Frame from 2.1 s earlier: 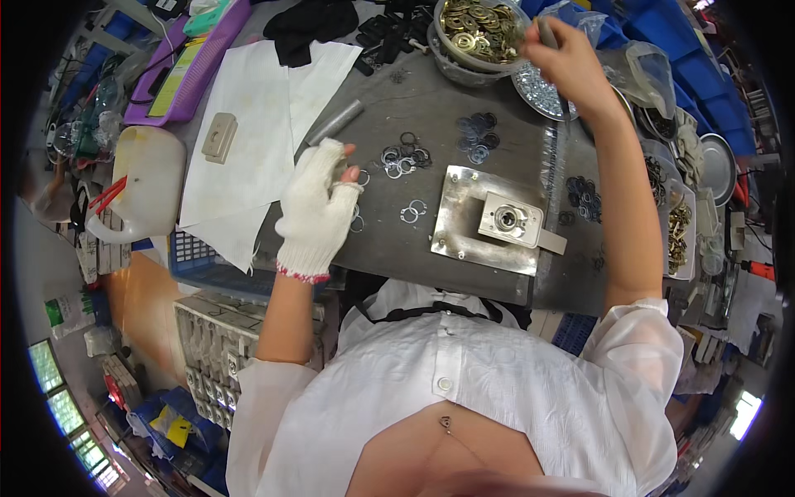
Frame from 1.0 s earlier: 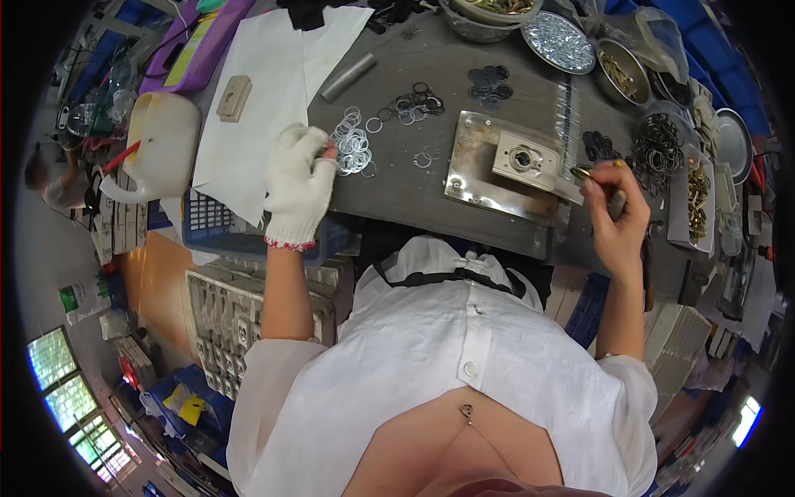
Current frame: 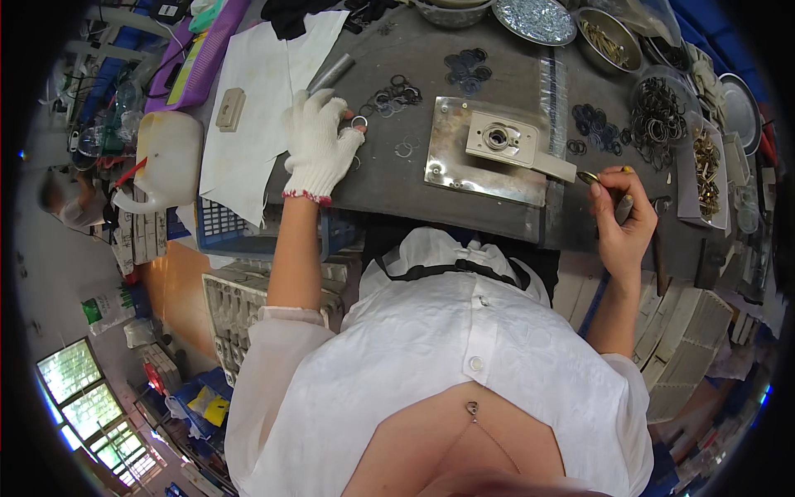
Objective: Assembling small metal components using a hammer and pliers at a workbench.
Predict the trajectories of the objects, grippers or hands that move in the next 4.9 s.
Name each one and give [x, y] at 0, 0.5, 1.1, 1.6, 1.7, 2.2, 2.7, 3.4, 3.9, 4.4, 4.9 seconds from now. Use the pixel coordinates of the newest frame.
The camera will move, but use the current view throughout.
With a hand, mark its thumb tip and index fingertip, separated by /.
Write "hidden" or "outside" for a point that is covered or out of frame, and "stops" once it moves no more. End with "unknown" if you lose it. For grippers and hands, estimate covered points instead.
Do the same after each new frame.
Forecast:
yellow-handled pliers: [624, 204] [617, 211] [596, 183] [524, 148] [521, 152] [521, 158] [593, 92] [544, 100] [532, 99] [547, 107] [660, 239]
brass cam disc: [588, 178] [584, 184] [558, 161] [503, 140] stops
steel snap ring: [412, 142] [412, 142] [412, 142] [412, 142] [412, 142] hidden hidden [506, 129] [506, 132] [506, 135] hidden
left hand: [353, 129]/[343, 119] [467, 135]/[458, 138] [482, 135]/[475, 132] [376, 139]/[372, 134] [360, 140]/[356, 130] [475, 146]/[489, 132] [479, 146]/[487, 129] [493, 146]/[494, 127] [496, 150]/[495, 128] [485, 149]/[497, 123] [335, 82]/[321, 78]
right hand: [595, 187]/[599, 184] [591, 195]/[596, 191] [568, 171]/[570, 164] [514, 162]/[508, 145] [516, 163]/[507, 144] [516, 177]/[506, 155] [615, 42]/[592, 21] [532, 63]/[529, 48] [560, 81]/[562, 52] [557, 88]/[539, 52] [650, 240]/[665, 229]

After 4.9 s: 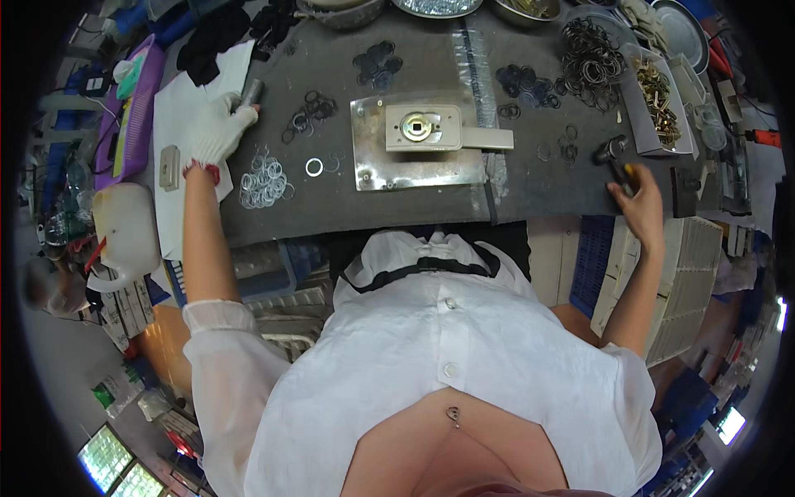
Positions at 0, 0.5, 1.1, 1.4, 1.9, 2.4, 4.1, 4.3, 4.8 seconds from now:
yellow-handled pliers: [625, 178] [597, 163] [572, 104] [521, 126] [579, 136] [635, 166] [607, 157] [555, 128] [454, 137]
wooden-handled hammer: [617, 170] [573, 140] [523, 57] [480, 79] [565, 109] [629, 167] hidden [628, 182] [628, 182]
cylindrical steel punch: [250, 98] [403, 86] [415, 97] [420, 92] [381, 83] [255, 114] [242, 126] stops
left hand: [256, 114]/[243, 113] [405, 118]/[388, 59] [417, 125]/[407, 65] [423, 124]/[414, 68] [385, 93]/[375, 64] [273, 121]/[259, 100] [307, 165]/[301, 155] [369, 138]/[368, 131] [406, 115]/[393, 105]
right hand: [614, 182]/[627, 167] [577, 161]/[574, 138] [543, 100]/[528, 20] [519, 117]/[485, 55] [569, 133]/[566, 88] [620, 163]/[635, 136] [637, 144]/[621, 108] [522, 141]/[531, 101] [432, 161]/[431, 123]

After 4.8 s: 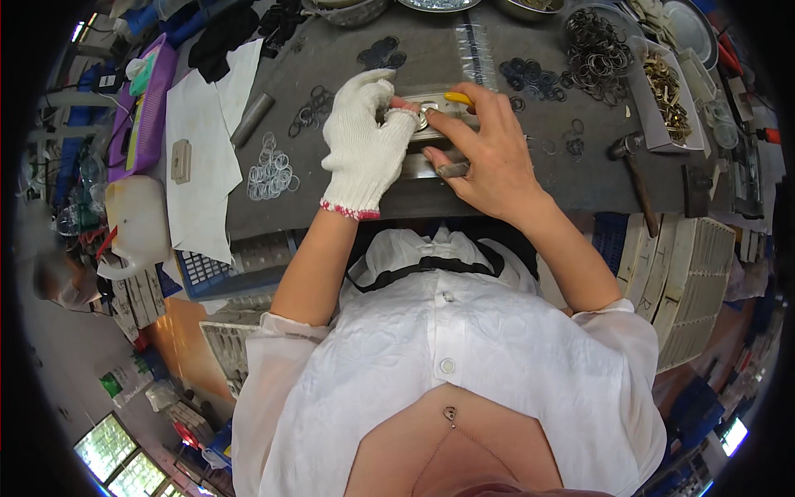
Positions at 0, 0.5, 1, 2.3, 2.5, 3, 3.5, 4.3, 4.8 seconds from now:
yellow-handled pliers: [457, 130] [487, 120] [335, 126] [354, 179] [389, 168] [440, 76] [419, 82] [422, 84] [450, 87]
steel snap ring: hidden [340, 157] [331, 190] [300, 201] [319, 181] [397, 112] [393, 110] [388, 106] [396, 105]
left hand: [410, 110]/[397, 100] [300, 164]/[298, 147] [337, 215]/[322, 200] [273, 191]/[257, 173] [317, 177]/[304, 145] [406, 122]/[404, 96] [411, 132]/[422, 101] [413, 123]/[416, 95] [409, 120]/[415, 101]
right hand: [435, 155]/[433, 117] [467, 147]/[473, 44] [371, 66]/[320, 51] [372, 179]/[335, 182] [439, 147]/[366, 133] [465, 93]/[402, 53] [448, 111]/[384, 51] [456, 58]/[400, 39] [483, 60]/[483, 82]

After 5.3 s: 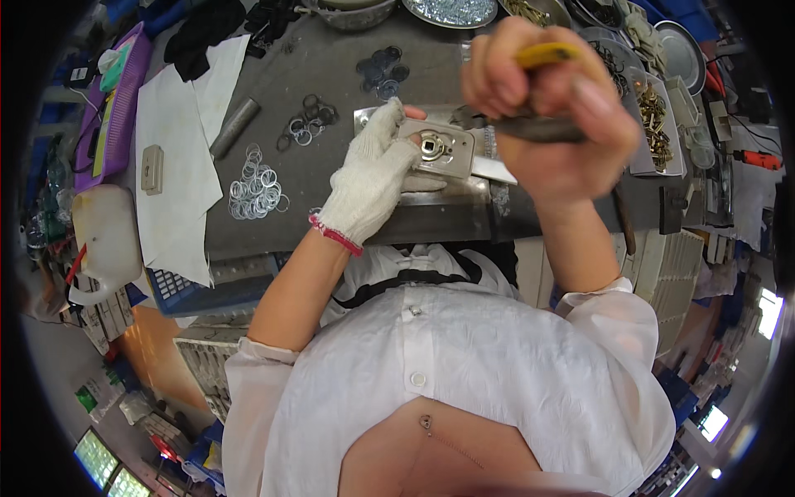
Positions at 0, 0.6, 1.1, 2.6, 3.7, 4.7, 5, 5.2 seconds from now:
yellow-handled pliers: [515, 106] [490, 100] [496, 98] [586, 131] [570, 156] [403, 217] [382, 234] [398, 223]
beige handle assembly with base plate: [450, 152] [447, 150] [450, 151] [480, 157] [450, 208] [194, 392] [224, 383] hidden
left hand: [414, 143]/[417, 119] [413, 144]/[422, 111] [436, 183]/[426, 124] [464, 173]/[439, 119] [433, 229]/[403, 156] [189, 388]/[178, 397] [223, 383]/[220, 395] [231, 365]/[223, 378]
right hand: [585, 89]/[545, 109] [575, 85]/[503, 56] [584, 79]/[523, 57] [555, 124]/[559, 122] [540, 145]/[524, 161] [367, 226]/[358, 217] [354, 244]/[346, 238] [371, 234]/[365, 228]

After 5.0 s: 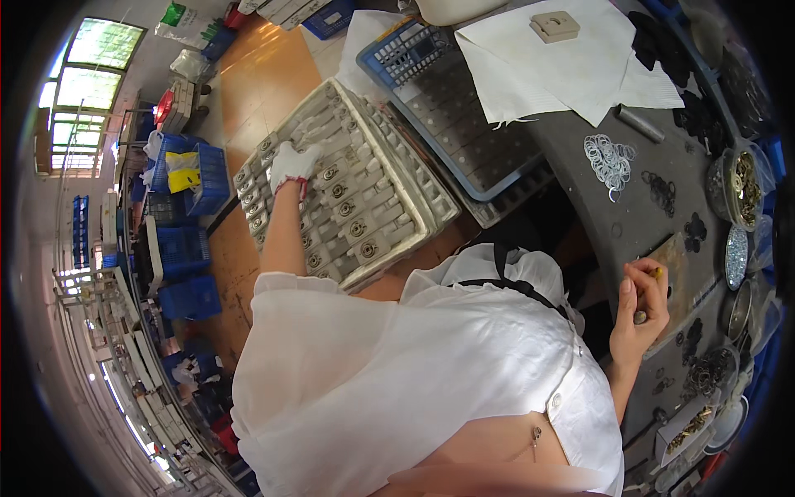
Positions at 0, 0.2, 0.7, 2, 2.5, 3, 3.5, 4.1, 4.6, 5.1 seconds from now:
yellow-handled pliers: [646, 299] [648, 305] [656, 328] [680, 336] [676, 349] [689, 339] [681, 304] [683, 303] stops
beige lever handle: hidden hidden hidden [366, 47] [684, 291] [666, 300] stops
thin black washer: hidden hidden hidden hidden [669, 337] [675, 323] [673, 291] [672, 291] [673, 295] hidden
left hand: [315, 149]/[291, 149] [337, 151]/[310, 146] [357, 122]/[346, 132] [329, 55]/[362, 48] [680, 265]/[679, 266] [654, 280]/[680, 267] [655, 283]/[681, 270] [656, 284]/[683, 273] [649, 269]/[682, 257] [532, 125]/[564, 90]
right hand: [627, 279]/[626, 270] [630, 286]/[629, 278] [641, 303]/[643, 295] [667, 335]/[676, 331] [666, 346]/[674, 342] [673, 331]/[683, 320] [668, 295]/[674, 297] [666, 298]/[679, 285] [666, 302]/[679, 288] [670, 308]/[683, 295]

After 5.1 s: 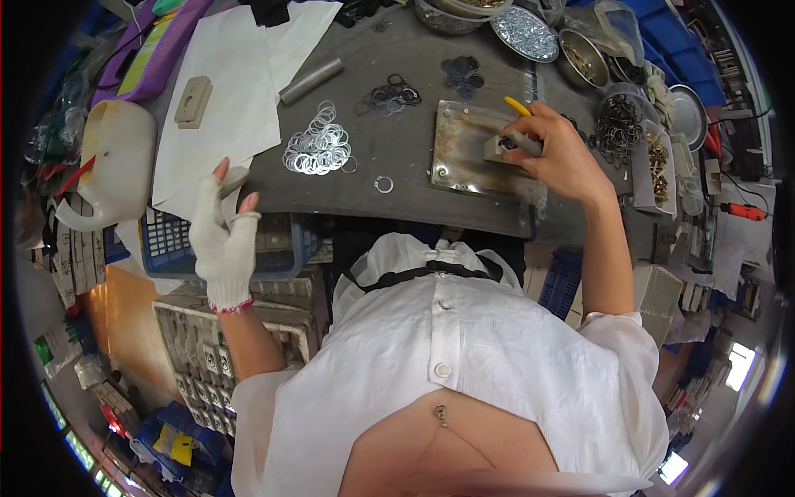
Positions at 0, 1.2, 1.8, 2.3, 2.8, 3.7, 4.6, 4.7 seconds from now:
yellow-handled pliers: [519, 129] [516, 136] [533, 134] [524, 132] [480, 121] [647, 191] [610, 217] [610, 215]
beige lever handle: [509, 152] [506, 154] [511, 154] [507, 148] [479, 137] [529, 159] stops
beige rectangular base plate: [232, 181] [222, 184] [243, 161] [195, 93] [177, 112] [428, 166] [532, 220] [529, 218]
left hand: [246, 211]/[230, 159] [235, 202]/[213, 164] [249, 179]/[237, 136] [203, 99]/[182, 100] [168, 91]/[175, 88] [450, 196]/[417, 132] [552, 232]/[533, 190] [547, 229]/[526, 187]
right hand: [511, 156]/[511, 132] [505, 161]/[506, 138] [508, 161]/[510, 141] [502, 158]/[507, 137] [480, 159]/[478, 129] [684, 210]/[673, 170] [651, 220]/[632, 187] [653, 219]/[633, 183]

